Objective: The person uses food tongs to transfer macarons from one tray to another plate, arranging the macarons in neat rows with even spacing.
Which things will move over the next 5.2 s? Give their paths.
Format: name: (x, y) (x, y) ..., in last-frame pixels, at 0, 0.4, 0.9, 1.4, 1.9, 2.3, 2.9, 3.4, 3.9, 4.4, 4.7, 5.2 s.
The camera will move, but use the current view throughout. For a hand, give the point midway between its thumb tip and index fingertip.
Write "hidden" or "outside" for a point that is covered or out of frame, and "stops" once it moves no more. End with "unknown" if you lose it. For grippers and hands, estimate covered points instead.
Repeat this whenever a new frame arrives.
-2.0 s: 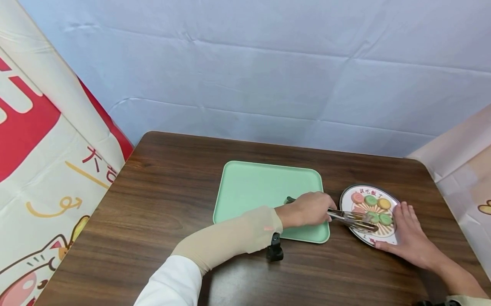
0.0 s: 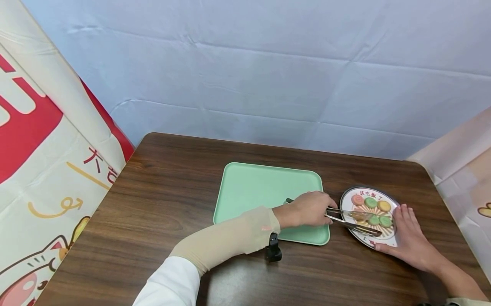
metal food tongs: (334, 214) (335, 211) (331, 206) (323, 202) (314, 197) (306, 194) (294, 188) (281, 183) (268, 177) (255, 174) (247, 173) (231, 175)
left hand: (340, 216) (341, 213) (338, 207) (330, 203) (321, 199) (314, 195) (303, 190) (290, 184) (278, 178) (265, 174) (257, 173) (241, 169)

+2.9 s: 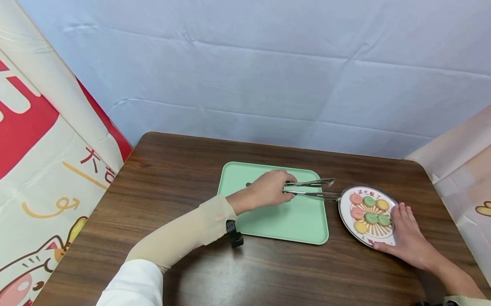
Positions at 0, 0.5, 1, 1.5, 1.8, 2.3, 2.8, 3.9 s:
metal food tongs: (292, 188) (279, 183) (266, 177) (253, 173) (246, 172) (229, 174) (212, 176) hidden
left hand: (301, 190) (288, 183) (276, 178) (263, 174) (255, 172) (239, 169) (222, 169) unknown

